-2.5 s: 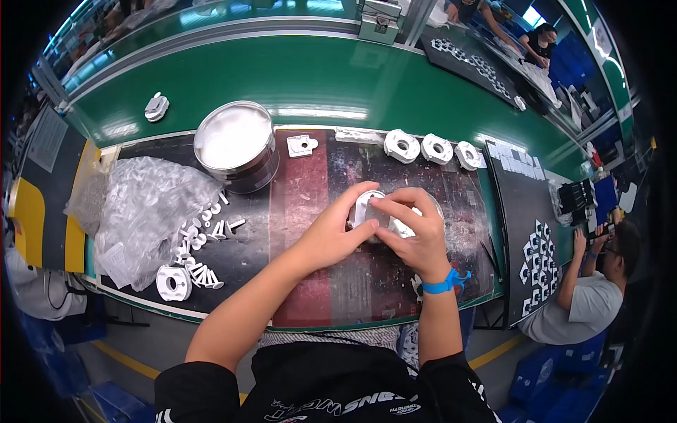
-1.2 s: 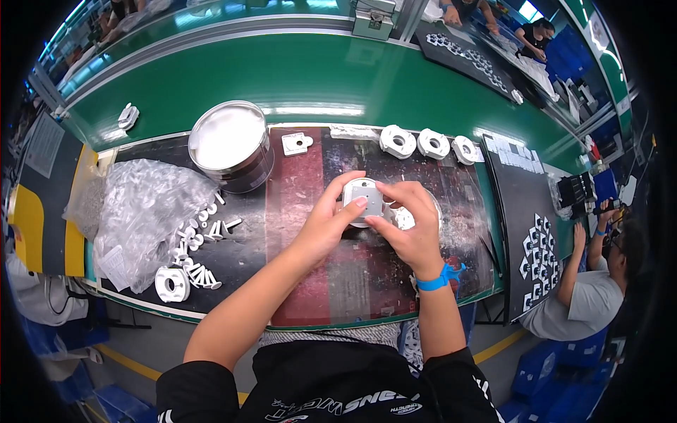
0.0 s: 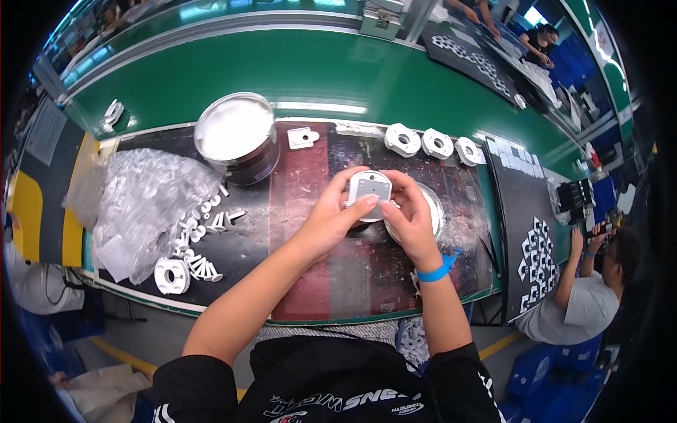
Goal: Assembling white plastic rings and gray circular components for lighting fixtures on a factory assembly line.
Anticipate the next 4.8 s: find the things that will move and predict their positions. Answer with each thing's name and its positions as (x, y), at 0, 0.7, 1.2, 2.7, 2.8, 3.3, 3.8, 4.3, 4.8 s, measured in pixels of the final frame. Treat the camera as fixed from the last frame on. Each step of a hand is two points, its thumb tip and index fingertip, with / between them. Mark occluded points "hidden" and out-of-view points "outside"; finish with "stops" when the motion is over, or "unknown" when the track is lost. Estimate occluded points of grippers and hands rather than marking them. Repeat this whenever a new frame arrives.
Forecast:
white plastic ring housing: (369, 195) (381, 164) (358, 168) (390, 210) (391, 210) (391, 210) (391, 213) (393, 219) (370, 203)
gray square plate with lens: (371, 194) (384, 161) (360, 166) (392, 209) (392, 209) (393, 209) (393, 212) (395, 217) (371, 200)
white flat-headed plastic pin: hidden (274, 199) (424, 200) (427, 178) (424, 177) (415, 179) (416, 180) (410, 196) (382, 187)
left hand: (376, 197)/(369, 172) (372, 169)/(355, 151) (353, 167)/(344, 154) (387, 210)/(386, 192) (388, 211)/(387, 193) (386, 212)/(386, 194) (388, 213)/(387, 198) (389, 216)/(389, 204) (375, 204)/(376, 180)
right hand: (381, 206)/(385, 176) (251, 211)/(251, 207) (412, 218)/(415, 208) (421, 188)/(427, 171) (417, 188)/(423, 172) (407, 186)/(411, 173) (407, 187)/(411, 175) (409, 205)/(409, 192) (438, 162)/(435, 152)

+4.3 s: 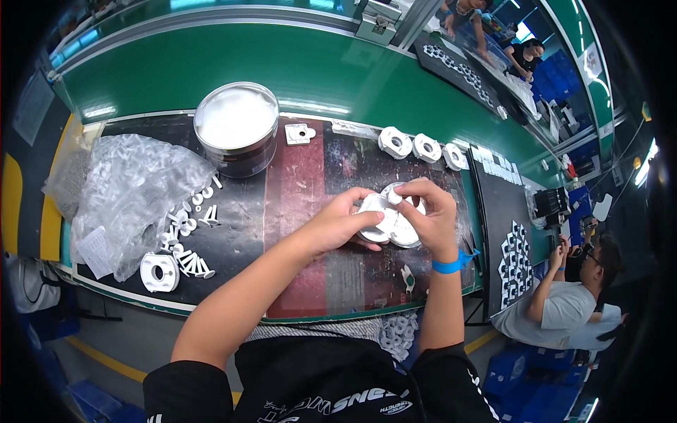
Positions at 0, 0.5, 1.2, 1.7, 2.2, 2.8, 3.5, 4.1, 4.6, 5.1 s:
white plastic ring housing: (378, 218) (355, 202) (309, 86) (272, 76) stops
white plastic ring housing: (395, 142) (395, 142) (395, 142) (399, 144) (362, 158) (373, 188) (339, 160) (340, 162) (356, 174) (364, 182)
gray square plate with lens: (379, 217) (355, 200) (308, 83) (272, 72) stops
gray square plate with lens: hidden hidden hidden hidden (513, 273) (501, 269) (380, 185) (372, 182) (379, 183) (373, 181)
white flat-headed plastic pin: (395, 197) (366, 187) (313, 74) (272, 62) stops
left hand: (383, 214)/(380, 202) (370, 201)/(369, 179) (341, 84)/(328, 83) (382, 149)/(401, 124) (340, 137)/(356, 137) (356, 172)/(361, 159) (357, 172)/(326, 137) (353, 175)/(325, 141) (364, 192)/(347, 150) (374, 188)/(362, 160)
right hand: (401, 204)/(402, 191) (429, 164)/(426, 154) (424, 176)/(426, 167) (448, 165)/(449, 159) (461, 173)/(463, 168) (499, 266)/(504, 270) (377, 193)/(383, 168) (369, 201)/(372, 161) (380, 200)/(384, 162) (375, 201)/(387, 159)

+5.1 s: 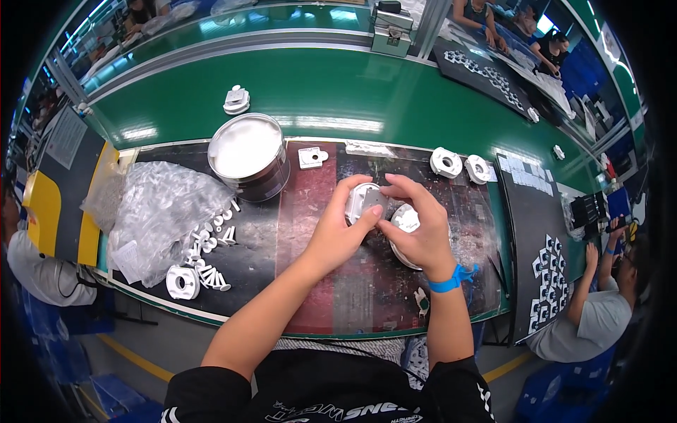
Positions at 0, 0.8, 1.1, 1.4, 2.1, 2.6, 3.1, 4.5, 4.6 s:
white plastic ring housing: (365, 204) (364, 209) (332, 199) (309, 197) (322, 196) (325, 194) (337, 202) (351, 204) (350, 203)
gray square plate with lens: (373, 203) (367, 205) (344, 193) (328, 187) (337, 189) (335, 187) (341, 193) (353, 200) (352, 199)
left hand: (380, 210)/(370, 181) (375, 202)/(377, 184) (367, 190)/(362, 171) (362, 174)/(354, 157) (363, 175)/(356, 160) (353, 174)/(348, 159) (350, 177)/(345, 160) (371, 196)/(369, 173) (372, 195)/(369, 172)
right hand: (382, 222)/(390, 179) (386, 216)/(396, 182) (332, 239)/(329, 231) (249, 240)/(239, 231) (246, 231)/(247, 227) (407, 239)/(408, 231) (411, 238)/(413, 233) (432, 234)/(432, 222) (435, 229)/(436, 215)

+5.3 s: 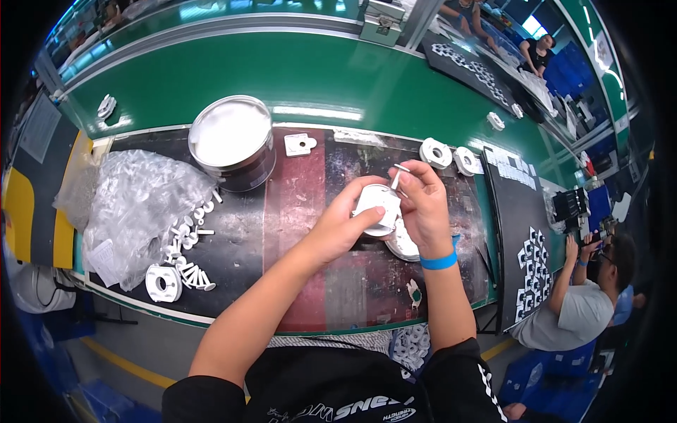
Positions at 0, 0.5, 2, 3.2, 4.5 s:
white plastic ring housing: (377, 209) hidden (341, 103) (281, 87) (281, 87)
white plastic ring housing: (495, 121) (495, 121) (495, 121) (539, 115) (289, 255)
gray square plate with lens: (378, 208) hidden (342, 99) (282, 83) (282, 83)
white flat-headed plastic pin: (399, 173) (398, 177) (339, 88) (280, 76) (280, 76)
right hand: (405, 177)/(404, 165) (402, 180)/(402, 170) (428, 178)/(426, 170) (449, 191)/(455, 182) (503, 246)/(510, 242)

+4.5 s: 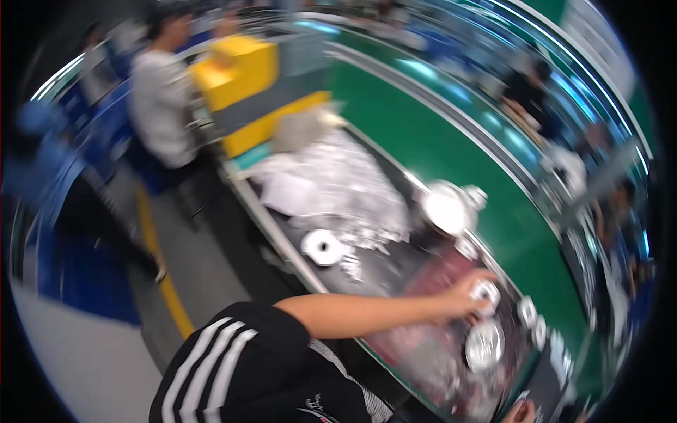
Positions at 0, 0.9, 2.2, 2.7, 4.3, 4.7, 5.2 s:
white plastic ring housing: (484, 297) (479, 281) (492, 293) (502, 297) (489, 281) (481, 279) (488, 271)
gray square plate with lens: hidden (496, 303) (496, 308) (487, 309) (486, 293) (486, 290) (480, 281)
left hand: (489, 304)/(493, 279) (485, 296)/(490, 257) (475, 297)/(481, 283) (478, 290)/(485, 289) (484, 291)/(486, 273) (491, 292)/(493, 274) (485, 282)/(485, 267)
right hand: (523, 400)/(529, 400) (490, 309)/(510, 296) (488, 316)/(514, 299) (481, 321)/(498, 307) (426, 301)/(433, 288) (387, 257)/(392, 251) (483, 328)/(489, 321)

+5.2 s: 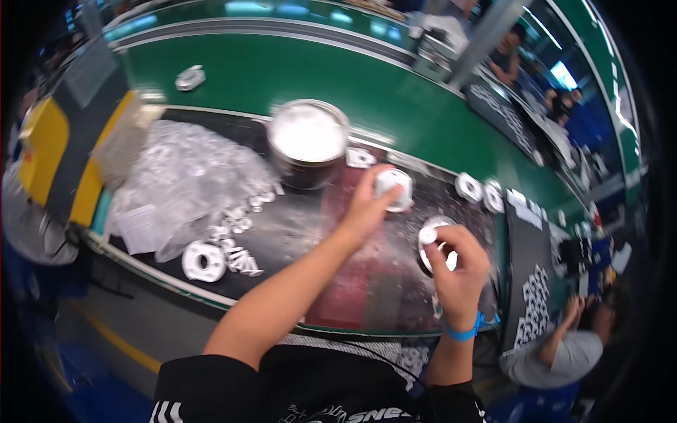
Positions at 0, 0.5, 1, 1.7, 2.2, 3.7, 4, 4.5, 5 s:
white plastic ring housing: (394, 189) (394, 195) (397, 195) (413, 224) (414, 230) (414, 230) (412, 230) (415, 233) (406, 183)
gray square plate with lens: (395, 188) (395, 194) (397, 194) (415, 222) (415, 228) (415, 228) (413, 229) (416, 231) (407, 180)
white flat-headed plastic pin: (428, 237) (448, 257) (458, 224) (435, 197) (431, 201) (431, 201) (433, 204) (425, 217) (409, 164)
left hand: (401, 187)/(393, 170) (403, 192)/(396, 174) (404, 192)/(398, 174) (419, 223)/(419, 202) (421, 225)/(422, 209) (421, 224)/(421, 211) (421, 224)/(421, 213) (421, 229)/(422, 213) (413, 181)/(408, 172)
right hand: (426, 246)/(429, 237) (442, 254)/(444, 251) (458, 235)/(464, 223) (440, 203)/(438, 189) (434, 207)/(432, 194) (434, 207)/(431, 195) (433, 211)/(435, 198) (441, 226)/(434, 215) (485, 206)/(489, 195)

